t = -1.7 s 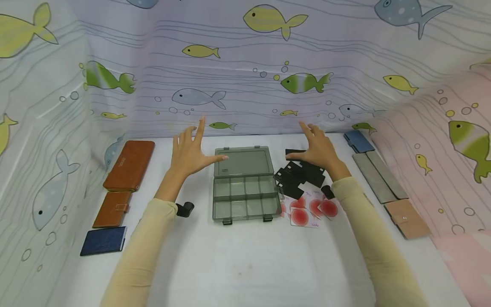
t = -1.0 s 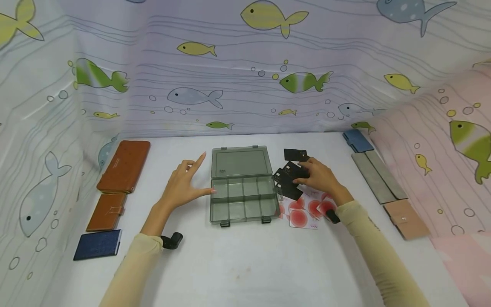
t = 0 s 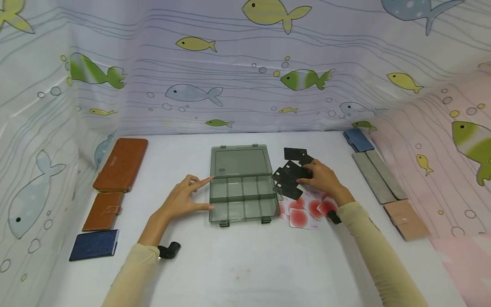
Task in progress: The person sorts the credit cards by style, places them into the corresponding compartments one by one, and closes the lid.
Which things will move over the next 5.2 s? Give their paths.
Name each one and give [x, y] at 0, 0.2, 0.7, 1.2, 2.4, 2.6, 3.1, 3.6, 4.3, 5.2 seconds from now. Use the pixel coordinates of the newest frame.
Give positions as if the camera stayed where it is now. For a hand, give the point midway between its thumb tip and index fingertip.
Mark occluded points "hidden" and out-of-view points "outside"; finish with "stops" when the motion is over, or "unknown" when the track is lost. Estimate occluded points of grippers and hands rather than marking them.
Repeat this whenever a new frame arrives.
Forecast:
black chip card: [295, 171] [294, 170] [294, 170] [293, 170] [283, 171] [271, 176] [245, 184] [234, 186] [225, 191] [226, 190]
right hand: [297, 174] [296, 173] [296, 175] [296, 173] [285, 175] [273, 179] [247, 185] [235, 187] [222, 189] [269, 174]

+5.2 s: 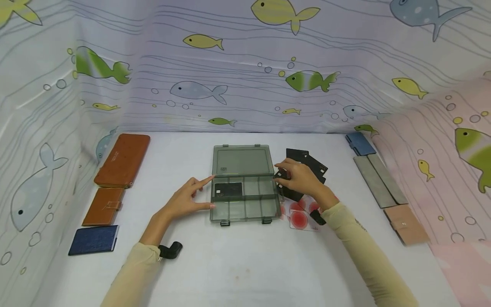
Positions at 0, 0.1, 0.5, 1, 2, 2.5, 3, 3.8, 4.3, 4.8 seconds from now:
black chip card: [285, 177] [285, 177] [288, 178] [287, 179] [290, 183] [290, 181] [289, 182] [289, 175] [270, 180] [263, 183]
right hand: [271, 175] [276, 175] [287, 183] [287, 184] [290, 186] [292, 187] [293, 191] [289, 179] [269, 182] [261, 185]

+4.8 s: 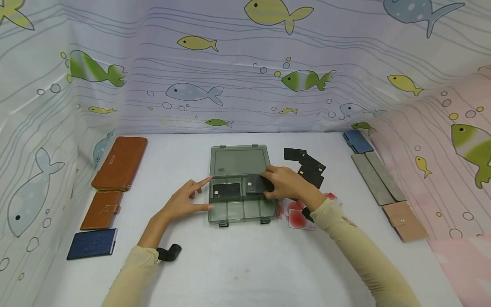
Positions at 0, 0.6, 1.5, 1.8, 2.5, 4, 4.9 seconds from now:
black chip card: hidden hidden [289, 189] [289, 189] [289, 190] [288, 188] [264, 178]
right hand: [259, 185] [257, 188] [288, 183] [288, 188] [287, 194] [291, 192] [266, 181]

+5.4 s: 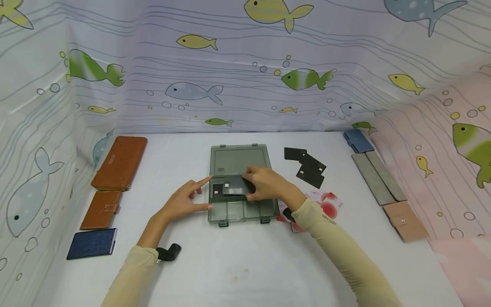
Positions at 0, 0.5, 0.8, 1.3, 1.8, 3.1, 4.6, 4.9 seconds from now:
black chip card: [238, 185] [231, 188] [228, 190] stops
black chip card: [312, 163] [312, 163] [312, 163] [312, 163] [312, 163] [315, 162] [299, 167] [289, 170]
right hand: [240, 187] [230, 188] [225, 187] [251, 174] [291, 163] [315, 167] [298, 170] [286, 173]

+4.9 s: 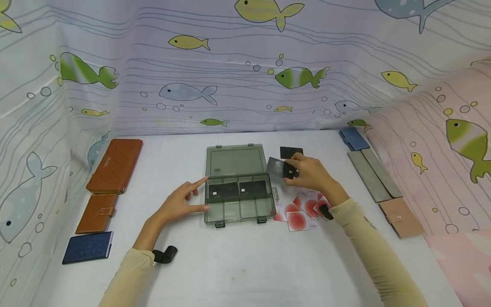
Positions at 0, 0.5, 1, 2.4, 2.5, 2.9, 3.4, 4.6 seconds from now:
black chip card: [283, 169] [259, 180] [256, 183] [252, 188] stops
right hand: [282, 172] [261, 182] [258, 186] [295, 171] [301, 173] [309, 178] stops

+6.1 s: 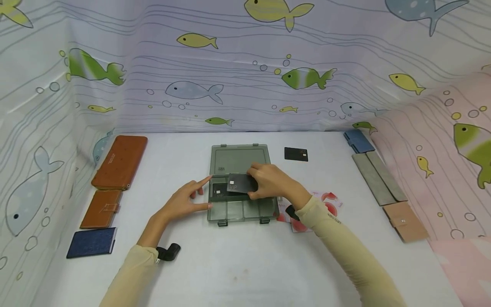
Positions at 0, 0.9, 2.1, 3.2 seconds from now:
black chip card: [242, 183] [226, 188] stops
right hand: [245, 185] [224, 188] [297, 154] [299, 159]

